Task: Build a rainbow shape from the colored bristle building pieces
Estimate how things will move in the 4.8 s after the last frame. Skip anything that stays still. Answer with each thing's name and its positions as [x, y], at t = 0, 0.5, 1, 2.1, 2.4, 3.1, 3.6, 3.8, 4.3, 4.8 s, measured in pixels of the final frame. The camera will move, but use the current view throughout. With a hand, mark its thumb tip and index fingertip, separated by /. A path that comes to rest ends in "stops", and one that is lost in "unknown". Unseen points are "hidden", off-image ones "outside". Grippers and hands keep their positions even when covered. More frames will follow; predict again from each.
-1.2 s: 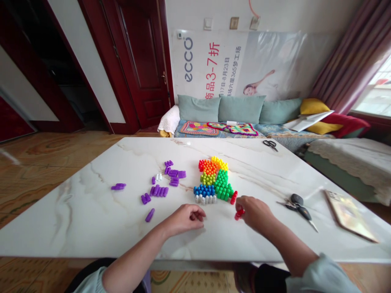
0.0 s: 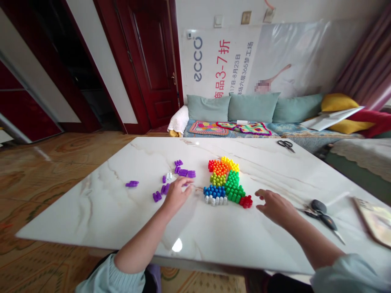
white building piece: [169, 176] [188, 186] [212, 198] [216, 203] stops
purple multi-peg building piece: [166, 189] [166, 189] [166, 189] [166, 189] [166, 189] [166, 189] [176, 194] [181, 196] [188, 186] [188, 190]
left hand: [192, 188]/[194, 184] [176, 183]/[181, 179] [211, 198]/[207, 190] [201, 206]/[205, 204] [201, 208]/[206, 205] [165, 190]/[163, 181] [181, 194]/[175, 180] [188, 198]/[186, 184] [191, 187]/[191, 179] [188, 176]/[193, 176]
right hand: [261, 205]/[255, 196] [243, 196]/[240, 191] [221, 200]/[216, 191] [228, 207]/[224, 205] [225, 205]/[222, 204] [217, 223]/[215, 218] [215, 227]/[212, 222] [213, 229]/[211, 223] [212, 227]/[211, 222] [208, 215]/[206, 205]

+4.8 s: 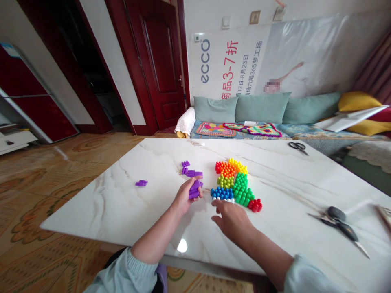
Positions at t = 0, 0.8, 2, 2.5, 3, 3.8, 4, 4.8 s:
purple multi-peg building piece: [195, 190] [212, 194] [213, 174] stops
left hand: [195, 177]/[200, 177] [210, 194]/[211, 192] [203, 174]/[203, 168] [206, 174]/[205, 172] [209, 179]/[209, 176] [211, 178]/[208, 174] [207, 176]/[204, 173] [193, 184]/[192, 180]
right hand: [216, 217]/[213, 207] [219, 197]/[217, 196] [205, 238]/[200, 220] [204, 240]/[202, 234] [203, 247]/[203, 239] [203, 248]/[204, 240] [203, 247]/[204, 240] [200, 255]/[201, 246]

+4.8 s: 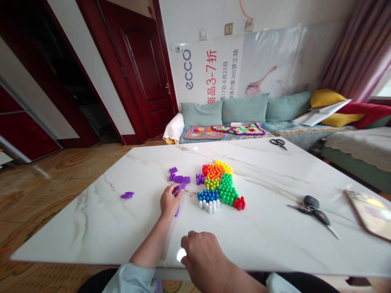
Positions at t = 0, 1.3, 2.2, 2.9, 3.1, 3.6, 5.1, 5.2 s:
purple three-peg building piece: [173, 170] [173, 170] [173, 170] [173, 170] [173, 170] [173, 170] [173, 174] [175, 178]
purple single-peg building piece: [177, 211] [177, 211] [173, 200] [170, 199] [167, 218] stops
left hand: [180, 190]/[180, 186] [193, 184]/[194, 175] [173, 200]/[178, 194] [170, 196]/[174, 188] [142, 189]/[136, 184] [170, 185]/[170, 178] [171, 175]/[174, 176] [172, 177]/[175, 178]
right hand: [185, 261]/[186, 252] [185, 262]/[186, 254] [183, 271]/[184, 259] [186, 278]/[184, 264] [188, 280]/[185, 265] [185, 283]/[184, 273] [184, 251]/[184, 245] [188, 236]/[187, 232]

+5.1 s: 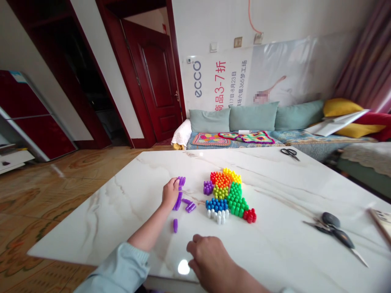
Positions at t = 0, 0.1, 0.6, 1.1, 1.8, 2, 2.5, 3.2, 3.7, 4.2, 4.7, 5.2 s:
purple three-peg building piece: [181, 181] [184, 185] [197, 189] [194, 193] [201, 186] [205, 187] stops
left hand: [180, 181]/[182, 182] [180, 183]/[183, 185] [196, 189]/[194, 190] [194, 195]/[195, 194] [197, 191]/[200, 185] [196, 193]/[199, 181] [175, 190]/[178, 183] [174, 198]/[176, 192] [196, 201]/[198, 197] [195, 198]/[200, 187] [178, 199]/[180, 193] [177, 210]/[177, 204]
right hand: [192, 263]/[192, 256] [197, 247]/[196, 243] [192, 269]/[192, 264] [192, 282]/[191, 271] [193, 288]/[191, 274] [193, 288]/[191, 274] [195, 288]/[192, 278] [195, 280]/[194, 273] [201, 267]/[201, 258] [201, 265]/[201, 256] [206, 256]/[204, 249] [247, 185]/[245, 187]

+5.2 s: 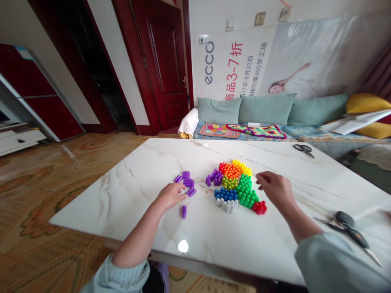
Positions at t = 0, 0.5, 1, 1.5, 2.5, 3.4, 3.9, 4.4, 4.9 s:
purple single-peg building piece: [184, 211] [187, 210] [199, 190] [212, 193] [211, 178] hidden hidden hidden hidden
long purple row of pegs: [186, 175] [186, 175] [186, 175] [186, 175] [186, 175] [188, 180] [190, 183] [196, 193] [199, 201]
left hand: [186, 196]/[186, 190] [182, 217]/[188, 213] [203, 192]/[206, 189] [214, 196]/[214, 191] [210, 179]/[215, 177] [196, 176]/[196, 168] [197, 190]/[195, 180] [199, 197]/[198, 188] [194, 192]/[198, 190]
right hand: [260, 178]/[257, 179] [272, 196]/[271, 196] [277, 189]/[275, 189] [219, 200]/[212, 192] [225, 188]/[223, 191] [229, 190]/[227, 194] [225, 193]/[224, 199] [204, 213]/[198, 197] [204, 210]/[200, 202]

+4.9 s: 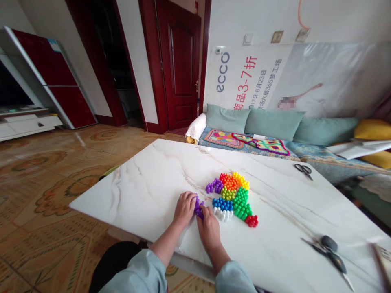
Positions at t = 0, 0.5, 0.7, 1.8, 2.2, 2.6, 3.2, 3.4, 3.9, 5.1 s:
long purple row of pegs: [199, 207] [200, 201] [199, 201] [197, 198] [197, 201] [197, 200] [197, 200] [197, 200] [197, 201] [193, 195]
left hand: [194, 198]/[199, 196] [198, 205]/[198, 193] [198, 206]/[197, 192] [201, 207]/[197, 193] [200, 209]/[198, 194] [200, 210]/[198, 194] [200, 210]/[198, 194] [201, 210]/[197, 194] [199, 211]/[198, 194] [195, 207]/[198, 194]
right hand: [202, 215]/[199, 207] [206, 211]/[203, 210] [205, 212]/[203, 210] [218, 192]/[215, 190] [208, 201]/[205, 199] [209, 200]/[208, 204] [223, 190]/[219, 188] [221, 192]/[218, 191] [208, 201]/[201, 199] [211, 194]/[208, 193]

